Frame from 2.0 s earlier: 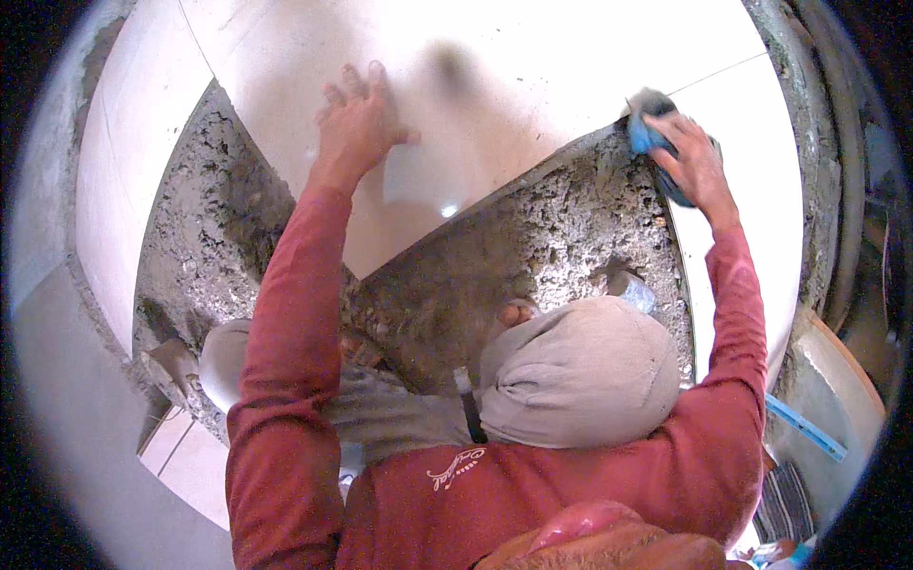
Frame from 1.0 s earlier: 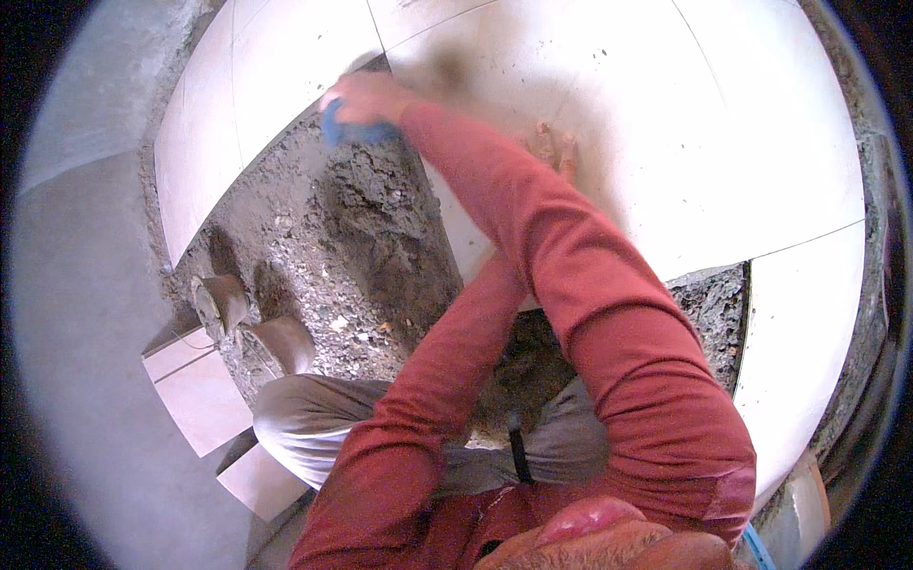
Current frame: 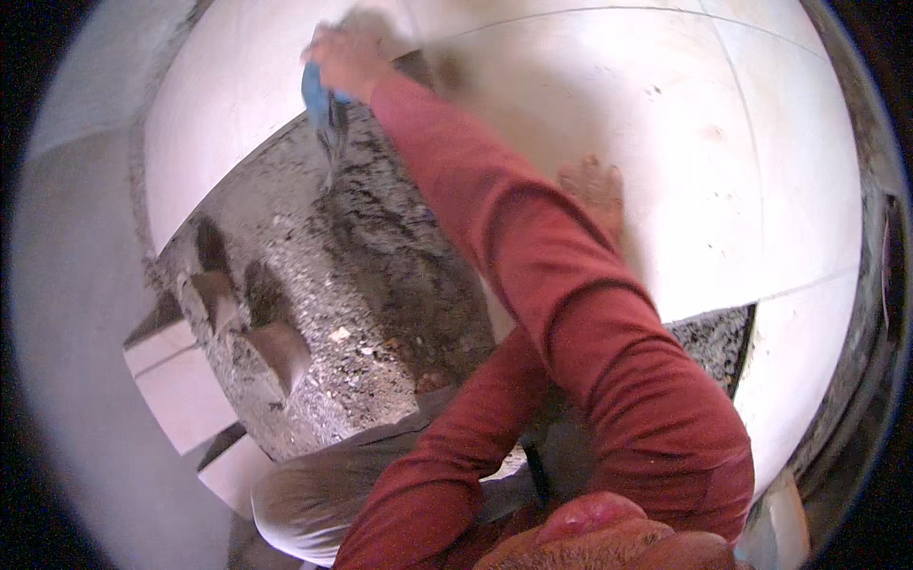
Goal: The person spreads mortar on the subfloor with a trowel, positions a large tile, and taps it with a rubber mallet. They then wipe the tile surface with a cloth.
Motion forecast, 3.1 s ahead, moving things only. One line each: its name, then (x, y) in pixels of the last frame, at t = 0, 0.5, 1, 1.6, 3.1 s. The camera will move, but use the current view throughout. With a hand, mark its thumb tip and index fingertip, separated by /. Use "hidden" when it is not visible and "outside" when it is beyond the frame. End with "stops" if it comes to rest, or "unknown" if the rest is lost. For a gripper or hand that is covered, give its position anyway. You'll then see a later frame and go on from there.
blue cloth: (322, 100) (739, 106) (702, 94) (779, 360) (729, 478)
left hand: (617, 232)/(610, 179) (607, 245)/(606, 169) (601, 240)/(606, 167) (601, 218)/(595, 149) unknown
right hand: (320, 68)/(312, 62) (755, 122)/(767, 107) (694, 48)/(701, 30) (772, 370)/(783, 359) (612, 518)/(612, 523)

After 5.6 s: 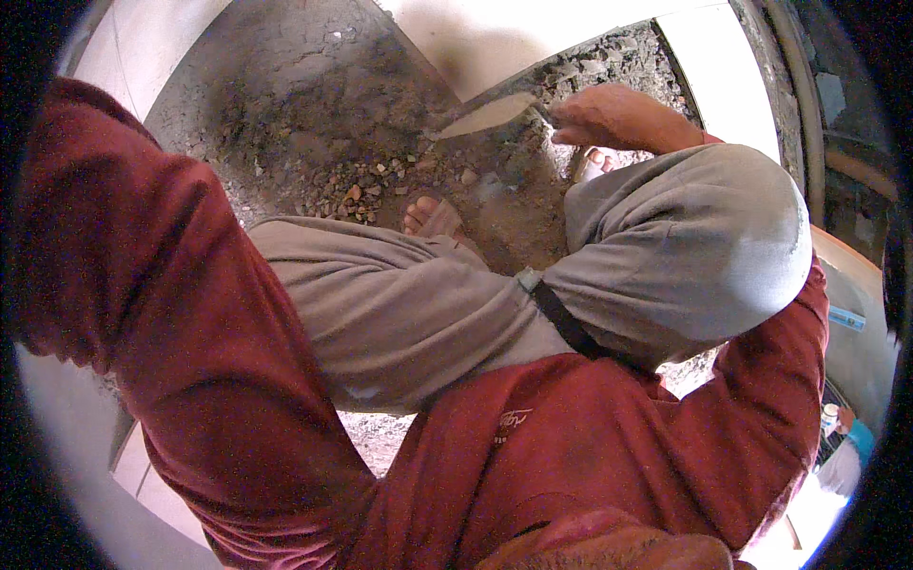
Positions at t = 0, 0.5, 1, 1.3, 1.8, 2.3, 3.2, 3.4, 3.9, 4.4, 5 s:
trowel with wooden handle: (492, 114) (651, 62) (711, 92) (686, 5) outside outside outside outside (394, 7) outside (284, 23)
right hand: (561, 135)/(569, 118) (694, 96)/(697, 83) (722, 133)/(719, 133) (718, 53)/(720, 58) outside outside outside outside (476, 7)/outside outside (324, 73)/(334, 68)

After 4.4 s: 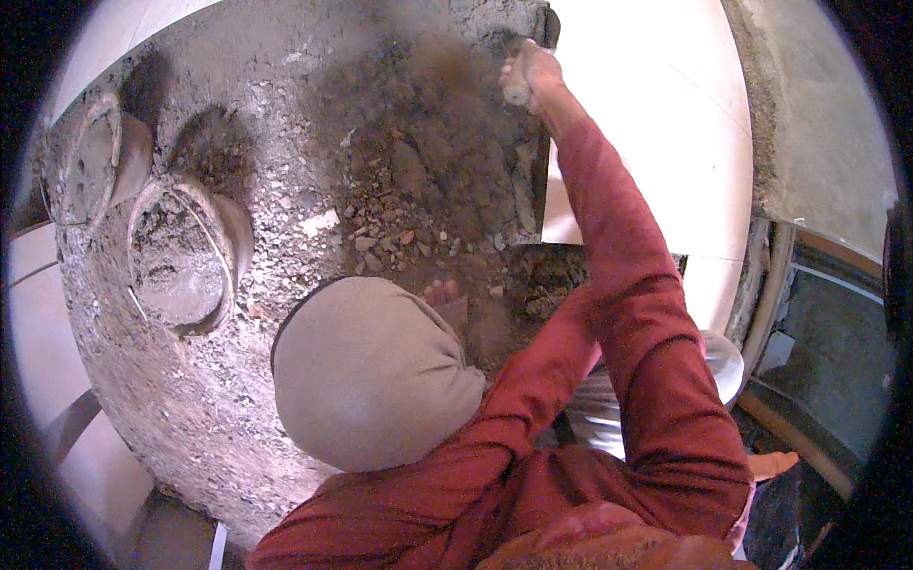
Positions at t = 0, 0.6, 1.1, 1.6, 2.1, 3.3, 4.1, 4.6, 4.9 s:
trowel with wooden handle: (544, 30) (492, 51) (456, 31) (729, 164) (731, 161) (711, 184) (703, 361) (644, 475) (603, 464)
left hand: (646, 289)/(641, 283) (642, 301)/(638, 296) (626, 310)/(621, 304) (637, 199)/(637, 176) (598, 184)/(604, 129) (602, 184)/(608, 131) (600, 175)/(602, 123) (586, 159)/(588, 107) (584, 153)/(589, 104)
right hand: (523, 41)/(515, 53) (475, 121)/(481, 123) (467, 150)/(471, 140) (718, 213)/(710, 187) (712, 186)/(714, 182) (707, 195)/(707, 193) (679, 390)/(683, 390) (643, 506)/(637, 512) (609, 499)/(605, 501)

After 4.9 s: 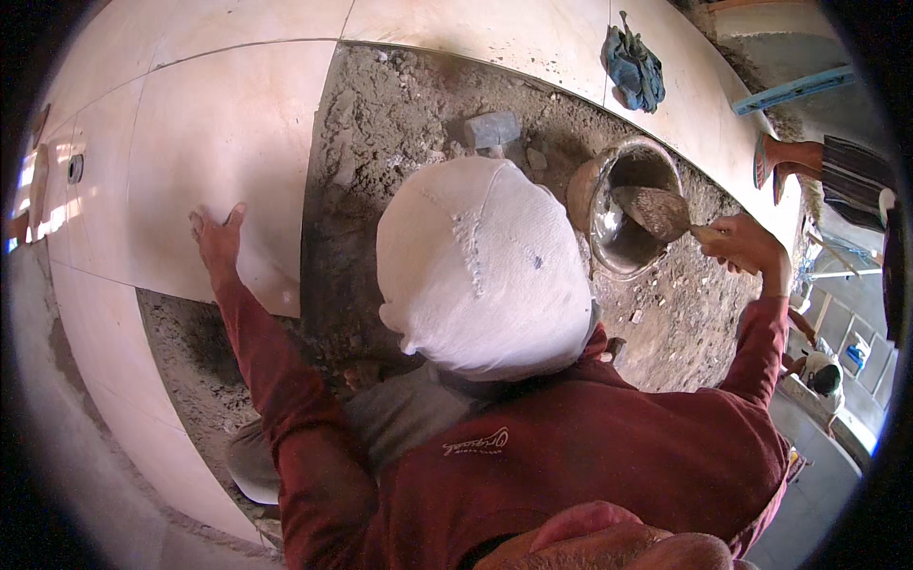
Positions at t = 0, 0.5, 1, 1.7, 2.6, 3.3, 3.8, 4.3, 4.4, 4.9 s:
rubber mallet: (492, 133) (492, 133) (499, 122) outside (249, 35) (219, 17) (162, 87) (143, 72) (152, 120) (175, 113)
left hand: (241, 206)/(198, 205) (245, 210)/(203, 207) (255, 197)/(210, 188) (263, 182)/(207, 186) (256, 190)/(209, 177) (156, 169)/(128, 190) (146, 177)/(125, 188) (143, 177)/(124, 188) (144, 177)/(125, 187) (166, 231)/(135, 239)
right hand: (708, 250)/(711, 247) (558, 197)/(551, 181) (488, 156)/(497, 145) (313, 61)/(343, 49) (299, 88)/(332, 79) (258, 63)/(274, 52) (175, 113)/(185, 93) (155, 123)/(169, 104) (165, 128)/(180, 109) (226, 139)/(241, 138)

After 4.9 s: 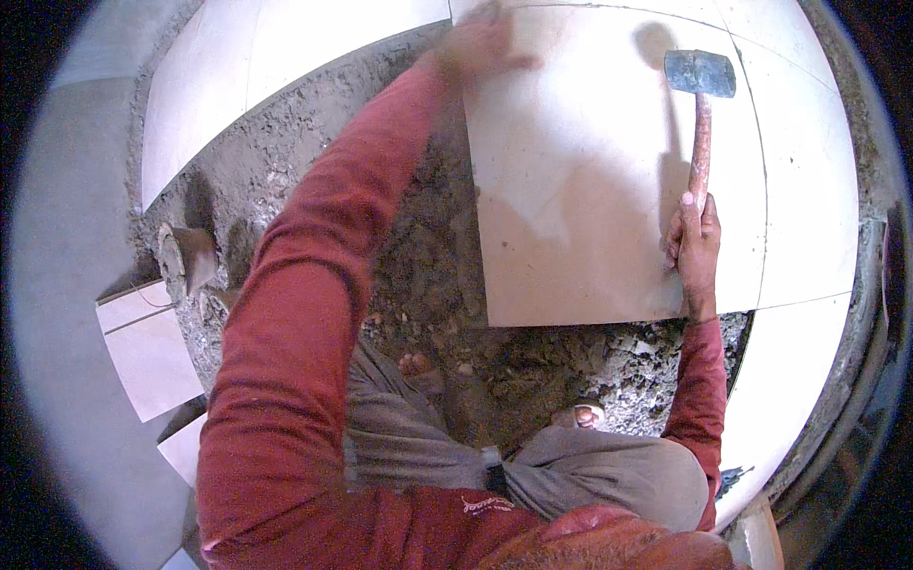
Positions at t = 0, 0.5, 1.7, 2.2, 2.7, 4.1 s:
rubber mallet: (700, 93) (572, 53) (546, 265) (582, 309) (690, 334) (790, 210)
left hand: (535, 60)/(511, 6) (509, 81)/(488, 11) (513, 151)/(545, 86) (507, 143)/(537, 90) (558, 176)/(561, 100) (601, 206)/(593, 125)
right hand: (687, 199)/(681, 209) (626, 168)/(644, 167) (584, 331)/(602, 325) (579, 342)/(598, 328) (622, 362)/(639, 342) (726, 254)/(735, 258)

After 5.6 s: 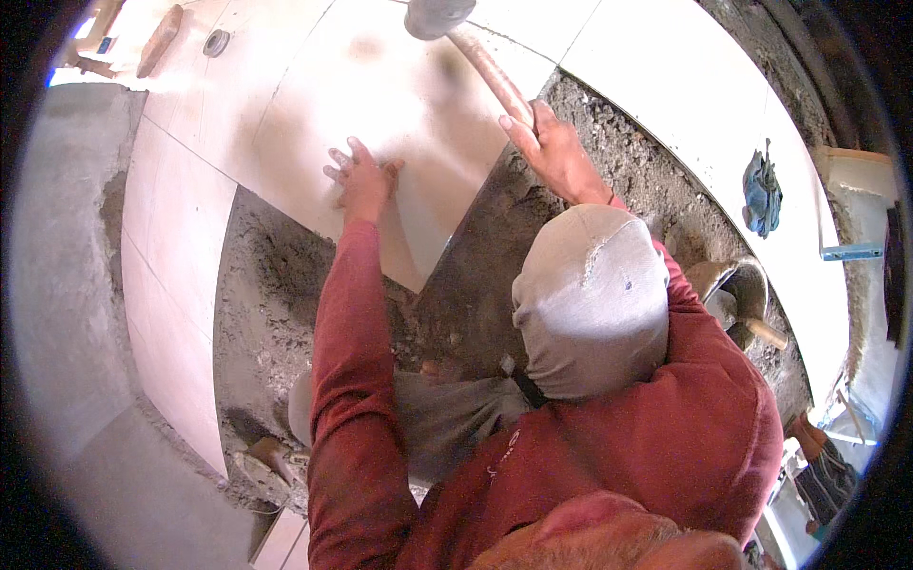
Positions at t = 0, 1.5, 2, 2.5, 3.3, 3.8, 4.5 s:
blue cloth: (760, 192) (760, 192) (316, 26) (242, 202) (397, 19) (564, 83) outside
rubber mallet: (455, 31) (711, 59) stops
left hand: (398, 163)/(351, 138) (400, 157)/(364, 140) (409, 155)/(370, 137) (410, 174)/(377, 155) (393, 166)/(363, 145) stops
right hand: (512, 131)/(530, 131) (745, 40)/(731, 20) (306, 26)/(309, 24) (233, 183)/(230, 180) (398, 1)/outside (584, 86)/(581, 71) outside

